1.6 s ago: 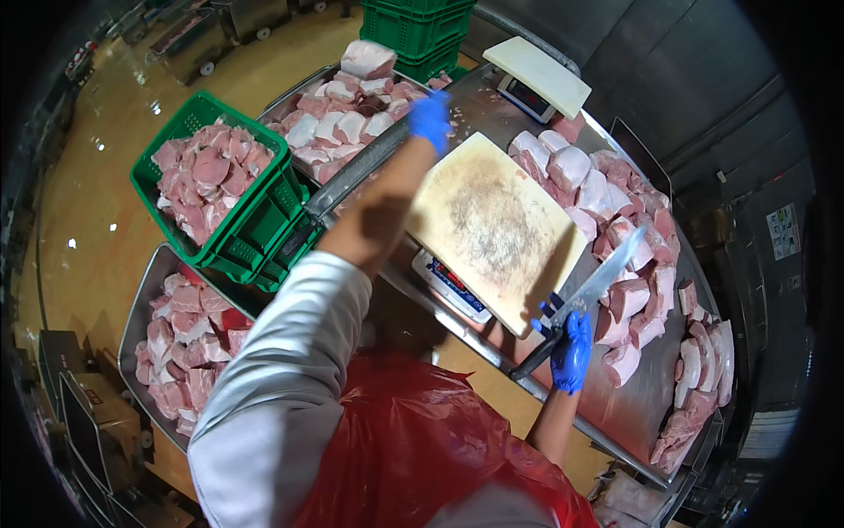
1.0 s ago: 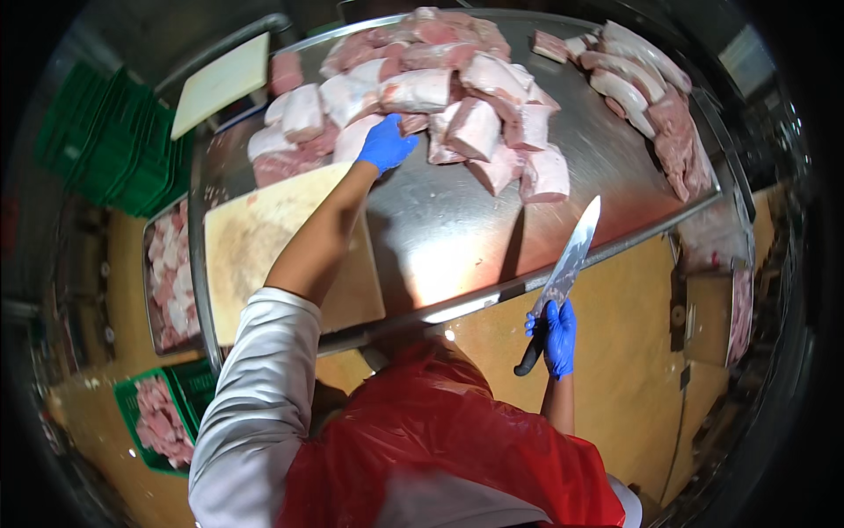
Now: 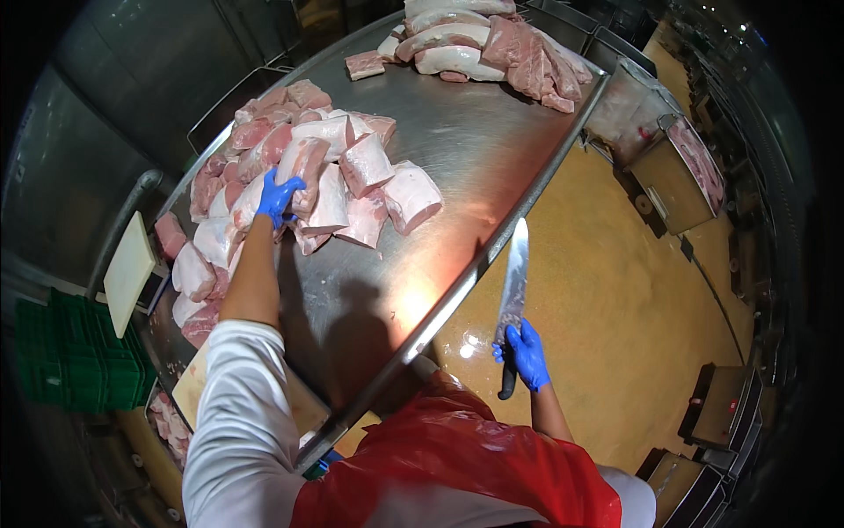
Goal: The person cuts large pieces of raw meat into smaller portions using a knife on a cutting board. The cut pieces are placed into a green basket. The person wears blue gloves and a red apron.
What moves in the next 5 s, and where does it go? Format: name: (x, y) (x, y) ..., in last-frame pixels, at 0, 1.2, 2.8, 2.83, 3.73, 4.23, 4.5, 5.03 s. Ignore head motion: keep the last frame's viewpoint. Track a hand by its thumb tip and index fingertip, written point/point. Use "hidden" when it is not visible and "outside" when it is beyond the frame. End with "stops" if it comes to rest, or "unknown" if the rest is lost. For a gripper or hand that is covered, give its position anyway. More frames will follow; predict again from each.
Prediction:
large knife with black handle: (513, 297) (256, 434) (325, 452) (329, 451) (224, 451) (310, 473) (226, 465) (310, 454)
large pork chunk with white fat: (302, 174) (235, 453) stops
pink meat trimming with fat: hidden hidden (251, 475) (247, 474) (250, 469) (241, 459) (236, 457) outside
left hand: (303, 182)/(286, 168) (279, 473)/(259, 471) (247, 482)/(241, 482) (239, 482)/(234, 482) (255, 472)/(255, 472) (230, 468)/(232, 469) (242, 455)/(231, 455) outside
right hand: (508, 327)/(503, 324) (307, 437)/(303, 427) (371, 455)/(360, 446) (379, 454)/(368, 445) (255, 463)/(244, 451) (367, 487)/(361, 480) (266, 477)/(258, 466) (362, 467)/(362, 458)

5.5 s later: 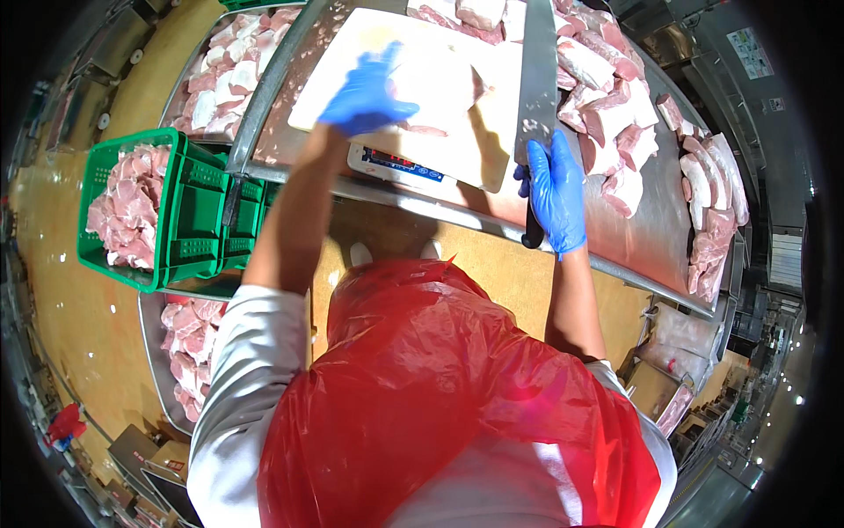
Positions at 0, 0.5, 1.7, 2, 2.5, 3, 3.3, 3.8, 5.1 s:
large knife with black handle: (537, 112) (551, 154) (501, 97) (398, 63) (493, 142) (481, 88) (549, 122) (529, 59) (506, 49)
large pork chunk with white fat: (433, 95) (445, 97) (409, 60) (410, 60) (410, 60) (410, 60) (410, 60) (408, 58) (421, 90)
small pink meat scrap: hidden hidden hidden hidden (414, 107) (430, 113) hidden hidden hidden
left hand: (403, 104)/(390, 47) (401, 105)/(410, 99) (380, 87)/(382, 56) (375, 89)/(367, 93) (330, 99)/(324, 103) (435, 132)/(438, 120) (174, 127)/(171, 132) (391, 38)/(391, 22) (398, 117)/(372, 85)
right hand: (530, 146)/(531, 141) (547, 196)/(546, 197) (507, 148)/(511, 148) (422, 97)/(426, 88) (537, 170)/(535, 158) (499, 131)/(501, 128) (549, 152)/(558, 139) (535, 116)/(535, 121) (498, 66)/(488, 68)

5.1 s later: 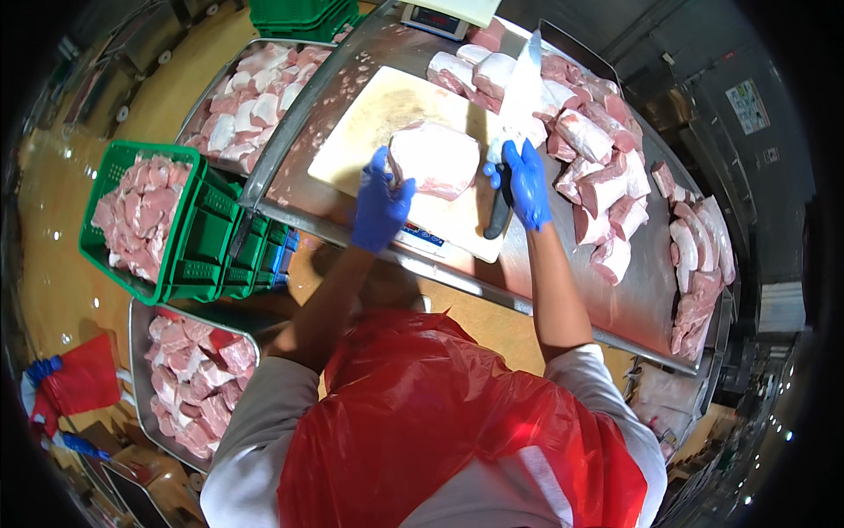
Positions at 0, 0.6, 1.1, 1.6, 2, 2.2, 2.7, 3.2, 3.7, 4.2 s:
large knife with black handle: (514, 125) (496, 168) (392, 161) (521, 209) (427, 174) (420, 189) (535, 195) (524, 170) (408, 150) (488, 219)
thin pink meat slice: hidden hidden hidden (422, 190) (419, 200) (407, 200) (149, 217) hidden hidden hidden
left hand: (409, 182)/(389, 148) (364, 124)/(373, 102) (364, 234)/(371, 220) (385, 220)/(389, 207) (413, 214)/(412, 208) (405, 216)/(401, 206) (145, 238)/(137, 224) (431, 187)/(453, 133) (396, 184)/(394, 178) (344, 197)/(339, 188)
right hand: (505, 142)/(496, 142) (498, 211)/(496, 207) (433, 196)/(436, 183) (559, 248)/(562, 239) (463, 213)/(467, 202) (461, 217)/(455, 203) (534, 241)/(538, 235) (519, 225)/(522, 225) (438, 191)/(446, 181) (530, 252)/(529, 237)

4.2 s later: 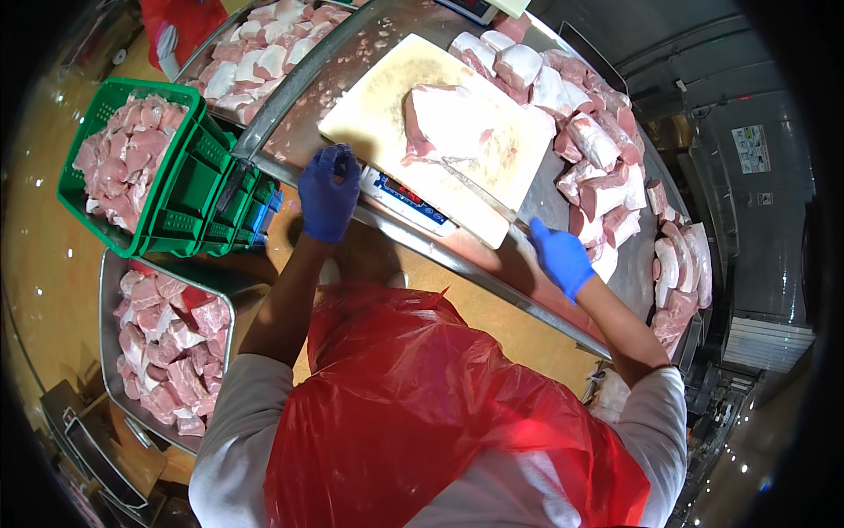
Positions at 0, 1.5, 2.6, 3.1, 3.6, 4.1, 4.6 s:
large knife with black handle: (494, 205) (554, 165) (449, 124) (477, 211) (450, 135) (491, 209) (512, 128)
left hand: (354, 159)/(351, 149) (488, 134)/(452, 78) (402, 180)/(423, 144) (334, 190)/(340, 177) (427, 168)/(424, 156) (365, 172)/(361, 170) (352, 107)/(362, 73)
right hand: (530, 244)/(532, 230) (538, 214)/(540, 207) (463, 173)/(473, 167) (500, 244)/(507, 233) (469, 189)/(479, 184) (528, 244)/(529, 231) (506, 134)/(498, 133)

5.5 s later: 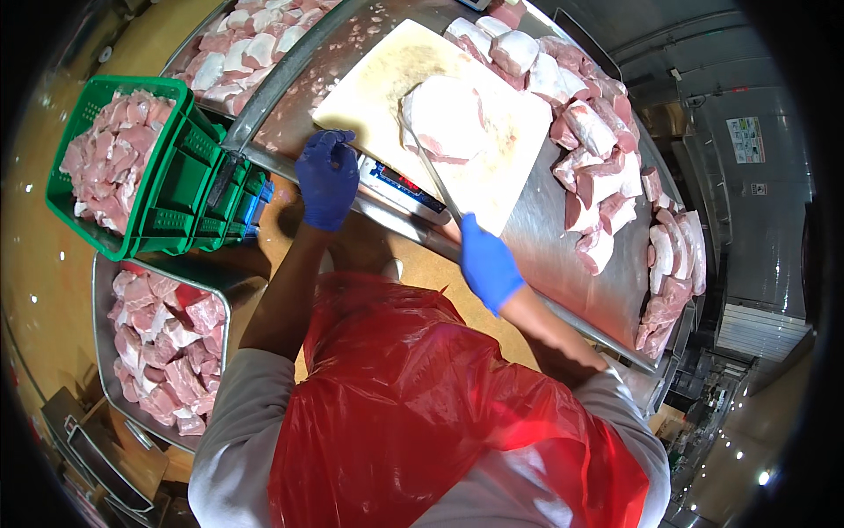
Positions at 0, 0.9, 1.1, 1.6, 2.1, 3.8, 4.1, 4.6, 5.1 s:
large knife with black handle: (439, 185) (451, 196) (506, 224) (582, 193) (561, 189) (436, 172) (463, 190) (554, 151) (546, 148)
left hand: (344, 146)/(350, 134) (334, 137)/(327, 143) (124, 139)/(120, 134) (470, 118)/(430, 65) (438, 130)/(489, 128) (414, 187)/(412, 173) (290, 168)/(273, 162) (349, 81)/(325, 45) (416, 147)/(460, 131)
right hand: (466, 240)/(466, 219) (487, 248)/(487, 234) (521, 276)/(526, 271) (564, 225)/(565, 225) (544, 229)/(544, 226) (483, 205)/(478, 193) (494, 215)/(494, 205) (540, 195)/(539, 194) (533, 197)/(532, 199)

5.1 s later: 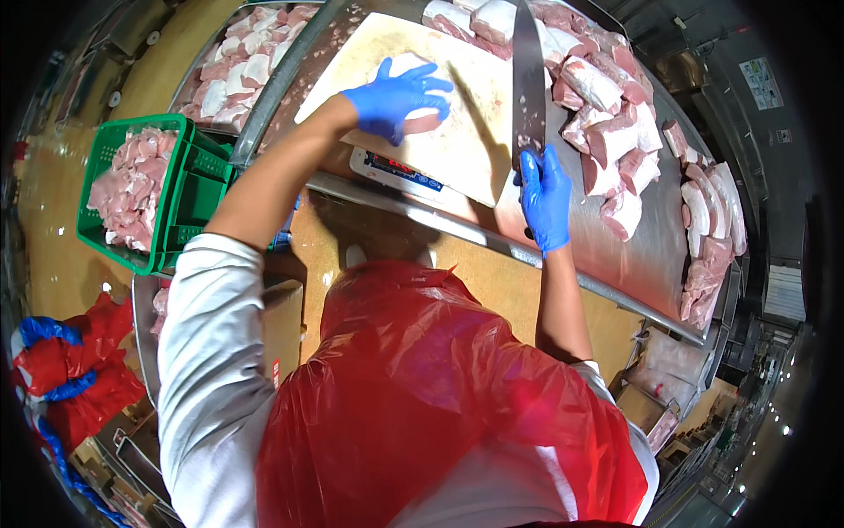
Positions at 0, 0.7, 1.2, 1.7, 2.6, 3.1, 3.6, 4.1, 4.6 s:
large knife with black handle: (529, 106) (360, 82) (462, 166) (408, 192) (405, 124) (482, 125) (391, 130) (539, 128) (477, 99)
left hand: (399, 130)/(440, 107) (331, 172)/(335, 158) (365, 163)/(355, 141) (149, 131)/(160, 111) (358, 174)/(359, 162) (405, 143)/(391, 120) (373, 149)/(362, 147) (114, 202)/(100, 198) (343, 104)/(335, 79)
right hand: (525, 159)/(527, 162) (396, 131)/(400, 120) (511, 225)/(516, 212) (454, 222)/(462, 202) (449, 157)/(452, 147) (517, 184)/(528, 179) (444, 166)/(440, 149) (540, 180)/(544, 181) (481, 150)/(489, 147)

